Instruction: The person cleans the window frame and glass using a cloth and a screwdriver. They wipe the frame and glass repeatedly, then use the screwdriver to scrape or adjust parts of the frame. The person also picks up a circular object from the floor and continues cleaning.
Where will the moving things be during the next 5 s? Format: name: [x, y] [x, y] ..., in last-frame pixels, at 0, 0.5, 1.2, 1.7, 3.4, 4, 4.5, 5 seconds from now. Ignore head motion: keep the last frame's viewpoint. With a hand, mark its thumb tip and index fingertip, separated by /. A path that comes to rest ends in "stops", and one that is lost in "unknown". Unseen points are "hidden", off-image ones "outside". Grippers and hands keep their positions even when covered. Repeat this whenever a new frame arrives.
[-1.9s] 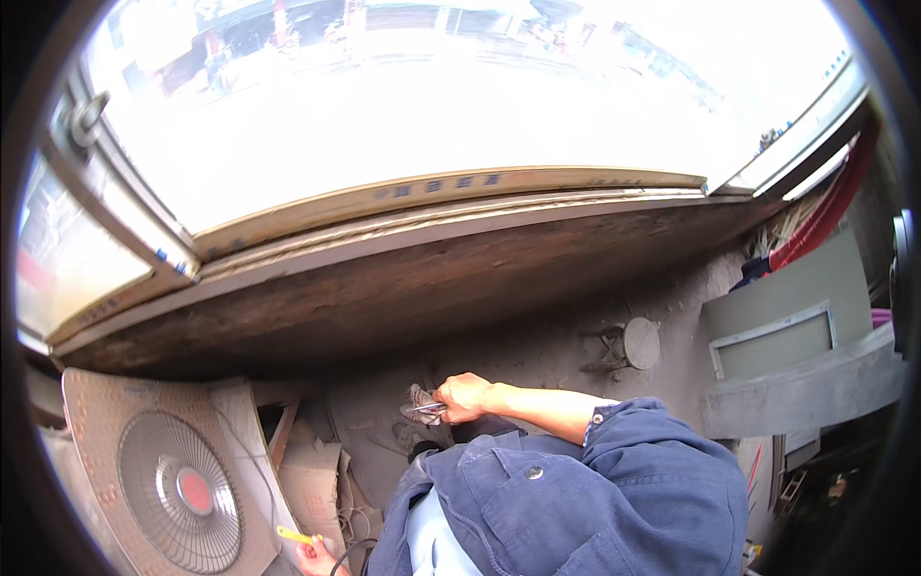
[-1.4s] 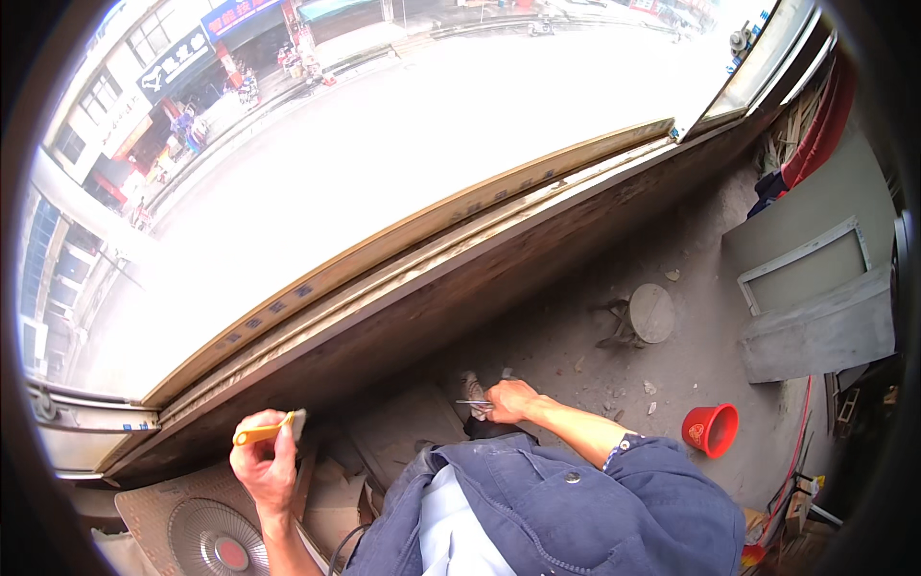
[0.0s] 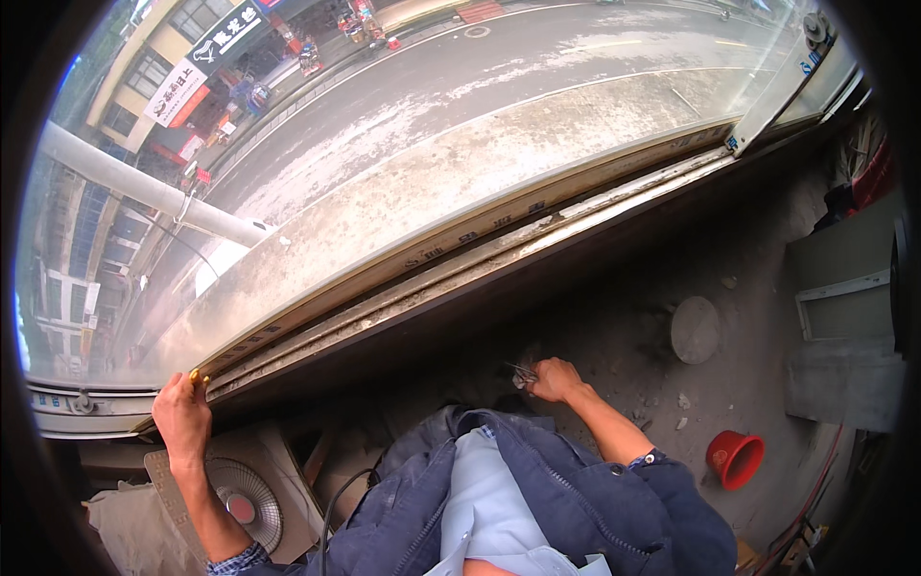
yellow-handled paint brush: [196, 377] [526, 199] [203, 357] [531, 208] [296, 348] [496, 258] [210, 381] [328, 307]
small metal hand tools: [522, 374] [520, 386] [514, 382] [520, 391] [515, 389] [524, 399] [515, 387] [509, 390]
left hand: [197, 381]/[193, 386] [513, 217]/[516, 203] [205, 369]/[198, 368] [525, 233]/[525, 223] [310, 341]/[309, 337] [472, 267]/[489, 256] [220, 391]/[217, 386] [320, 316]/[324, 309]
right hand: [530, 386]/[535, 378] [526, 396]/[530, 388] [523, 394]/[525, 385] [525, 404]/[529, 394] [524, 403]/[526, 394] [528, 413]/[533, 405] [522, 400]/[524, 391] [514, 401]/[517, 391]

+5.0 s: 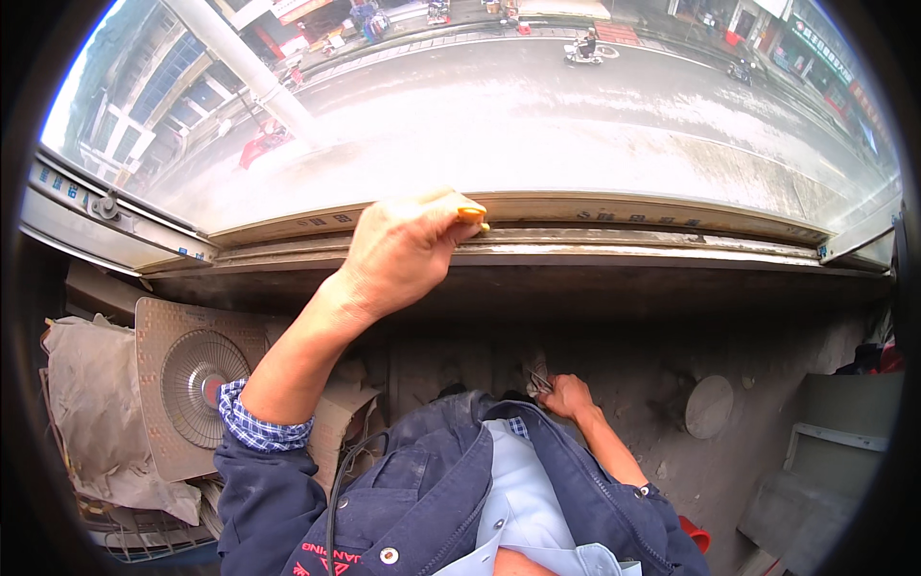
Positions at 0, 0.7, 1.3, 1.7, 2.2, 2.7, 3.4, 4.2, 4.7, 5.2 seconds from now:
yellow-handled paint brush: [472, 217] [318, 264] [247, 246] [299, 255] [253, 258] [258, 247] [230, 254] [245, 264] [135, 262] [155, 246]
small metal hand tools: [540, 384] [505, 382] [499, 381] [500, 377] [493, 375] [498, 380] [501, 379] [505, 378] [500, 378] [508, 385]
left hand: [457, 222]/[467, 217] [310, 255]/[316, 246] [255, 247]/[253, 239] [287, 258]/[289, 250] [250, 264]/[249, 258] [249, 247]/[247, 243] [220, 256]/[224, 249] [237, 261]/[236, 252] [146, 251]/[161, 251] [179, 220]/[173, 237]
right hand: [541, 396]/[545, 389] [505, 396]/[510, 387] [501, 399]/[507, 392] [503, 393]/[507, 386] [499, 390]/[502, 382] [499, 392]/[504, 385] [500, 390]/[509, 384] [512, 393]/[514, 385] stops

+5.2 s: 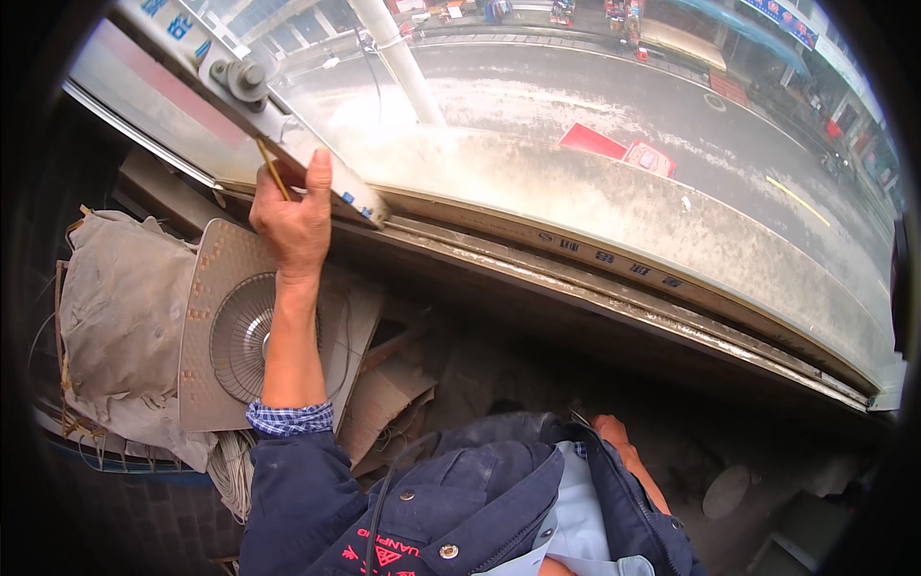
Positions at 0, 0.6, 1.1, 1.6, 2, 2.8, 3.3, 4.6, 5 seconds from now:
yellow-handled paint brush: [273, 171] [279, 169] [255, 173] [336, 200] [363, 214] [341, 232] [323, 218] [318, 224] [325, 193]
sliding glass window sash with latch: [213, 120] [212, 113] [193, 121] stops
left hand: [325, 150]/[302, 168] [330, 152]/[308, 164] [291, 156]/[279, 171] [317, 178]/[346, 183] [380, 198]/[380, 198] [363, 212]/[351, 219] [351, 206]/[333, 221] [339, 210]/[328, 219] [360, 171]/[335, 200]

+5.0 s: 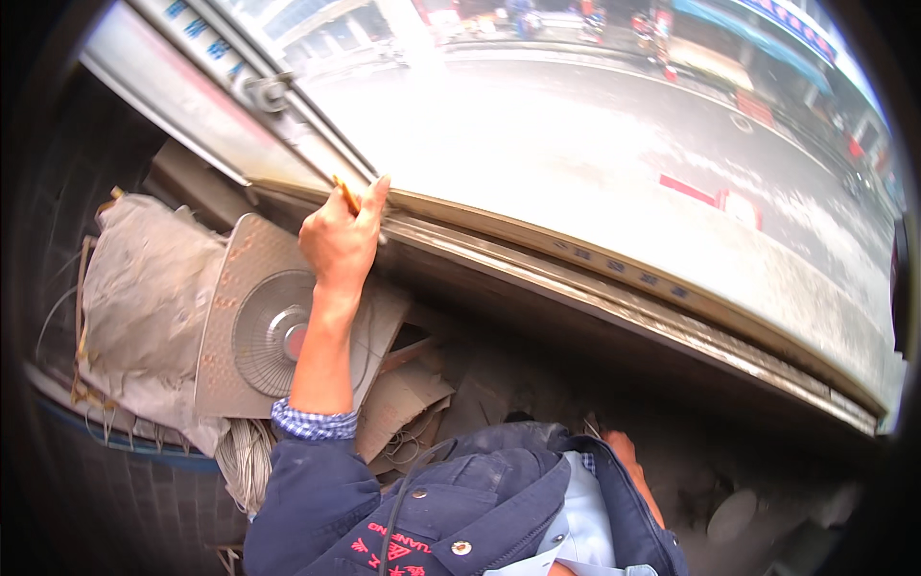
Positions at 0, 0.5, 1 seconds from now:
yellow-handled paint brush: [354, 202] [331, 194] [423, 218]
left hand: [388, 183]/[363, 209] [355, 175]/[348, 198] [438, 202]/[438, 215]

